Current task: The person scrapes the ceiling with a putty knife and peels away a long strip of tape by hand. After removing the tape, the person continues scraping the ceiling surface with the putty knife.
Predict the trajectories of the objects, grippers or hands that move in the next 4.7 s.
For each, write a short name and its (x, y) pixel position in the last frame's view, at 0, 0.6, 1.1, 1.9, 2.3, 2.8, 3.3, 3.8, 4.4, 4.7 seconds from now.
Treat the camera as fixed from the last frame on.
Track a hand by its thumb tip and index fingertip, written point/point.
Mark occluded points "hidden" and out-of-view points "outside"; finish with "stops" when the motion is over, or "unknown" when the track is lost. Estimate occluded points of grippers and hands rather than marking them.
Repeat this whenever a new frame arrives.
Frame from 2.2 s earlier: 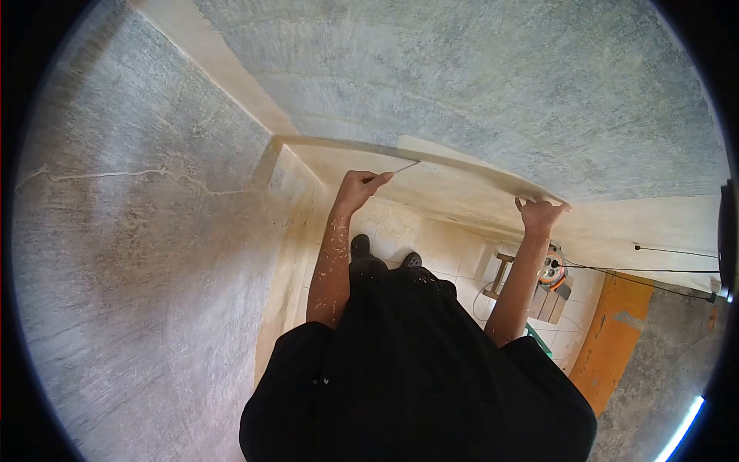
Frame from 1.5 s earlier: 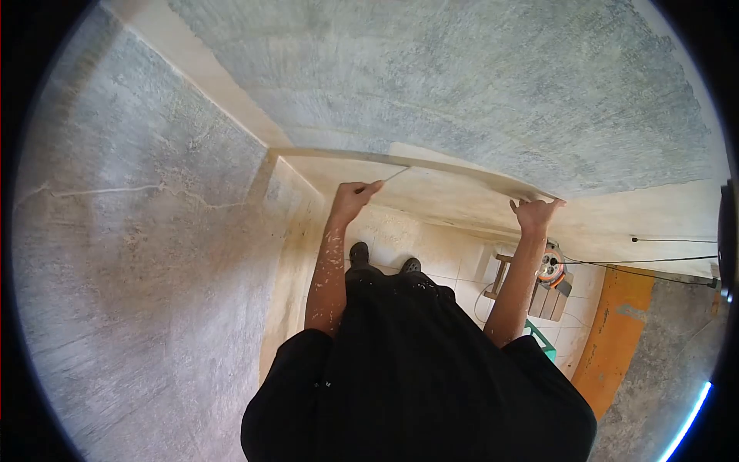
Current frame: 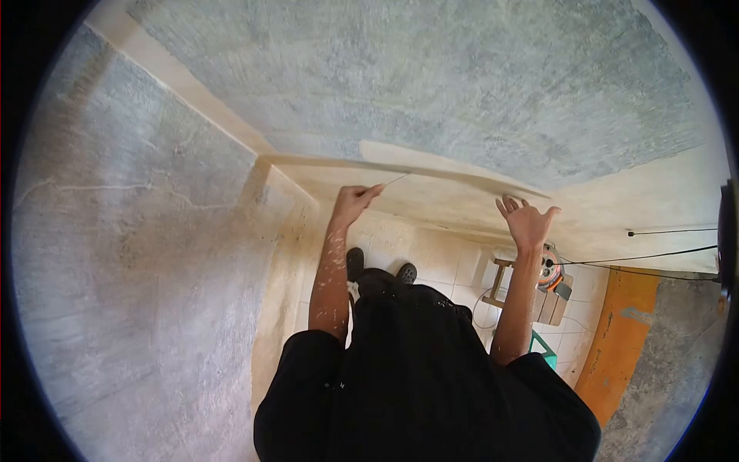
metal putty knife: (386, 185) (370, 183) (367, 181) (371, 184) (400, 189) (382, 182) (359, 178) (395, 187) (388, 185) (379, 184)
left hand: (379, 189)/(374, 196) (367, 189)/(364, 199) (364, 188)/(357, 201) (373, 190)/(366, 205) (395, 191)/(386, 207) (379, 188)/(370, 202) (354, 184)/(343, 202) (390, 192)/(380, 202) (385, 190)/(375, 201) (376, 189)/(368, 202)
right hand: (563, 206)/(519, 197) (540, 221)/(514, 204) (491, 214)/(469, 200) unknown

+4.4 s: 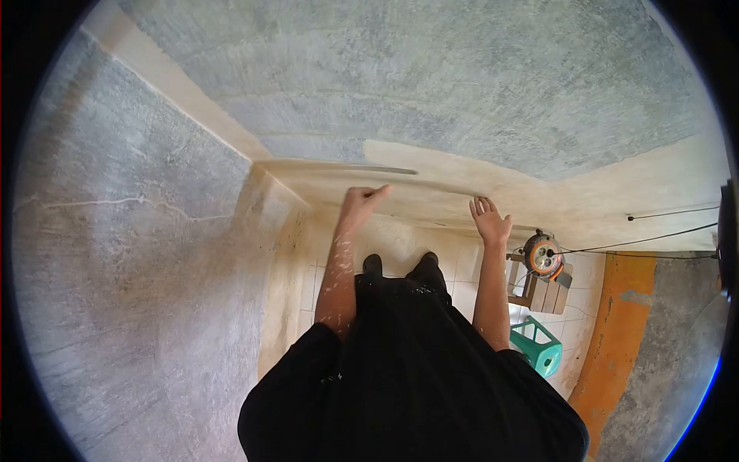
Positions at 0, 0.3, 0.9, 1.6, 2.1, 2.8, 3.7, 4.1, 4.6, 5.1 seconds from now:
metal putty knife: (393, 185) (384, 184) (395, 186) (383, 185) (388, 188) (399, 189) (409, 190) (382, 185) (390, 186) (398, 187)

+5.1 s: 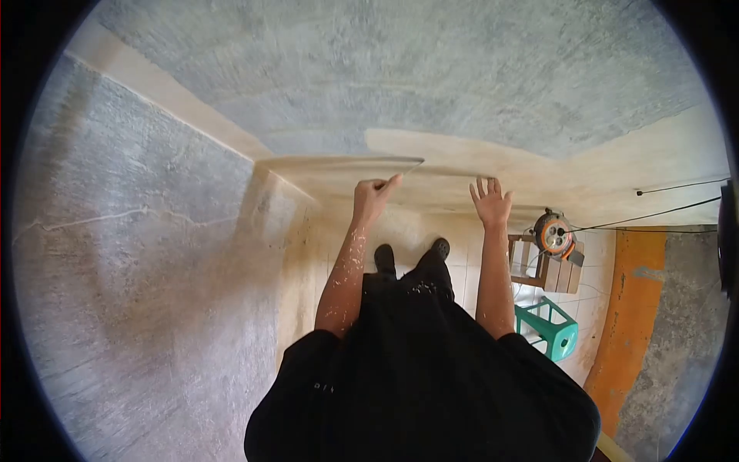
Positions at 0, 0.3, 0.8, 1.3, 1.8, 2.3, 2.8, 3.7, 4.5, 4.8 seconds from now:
metal putty knife: (403, 174) (404, 177) (396, 176) (398, 174) (401, 175) (416, 176) (420, 174) (415, 176) (443, 175) (436, 176)
left hand: (398, 185)/(384, 200) (399, 181)/(387, 196) (393, 184)/(382, 206) (397, 179)/(383, 201) (399, 180)/(386, 203) (413, 183)/(404, 201) (415, 181)/(403, 200) (407, 181)/(400, 194) (437, 179)/(426, 197) (425, 180)/(412, 197)

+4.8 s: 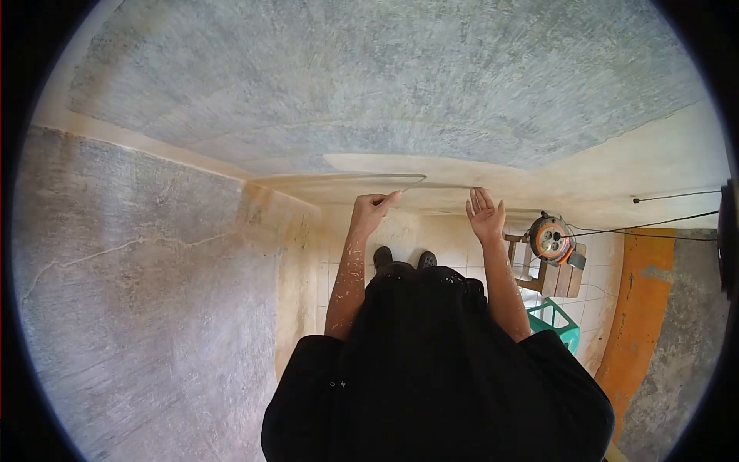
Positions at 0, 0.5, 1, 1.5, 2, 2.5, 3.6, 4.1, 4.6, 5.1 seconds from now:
metal putty knife: (403, 192) (367, 193) (343, 192) (342, 192) (371, 188) (363, 190) (380, 191) (380, 198) (382, 202) (397, 197)
left hand: (392, 196)/(381, 214) (369, 197)/(364, 214) (343, 196)/(338, 213) (336, 197)/(329, 214) (363, 194)/(359, 207) (360, 196)/(354, 211) (377, 193)/(373, 211) (377, 196)/(382, 209) (376, 209)/(384, 220) (404, 203)/(398, 211)

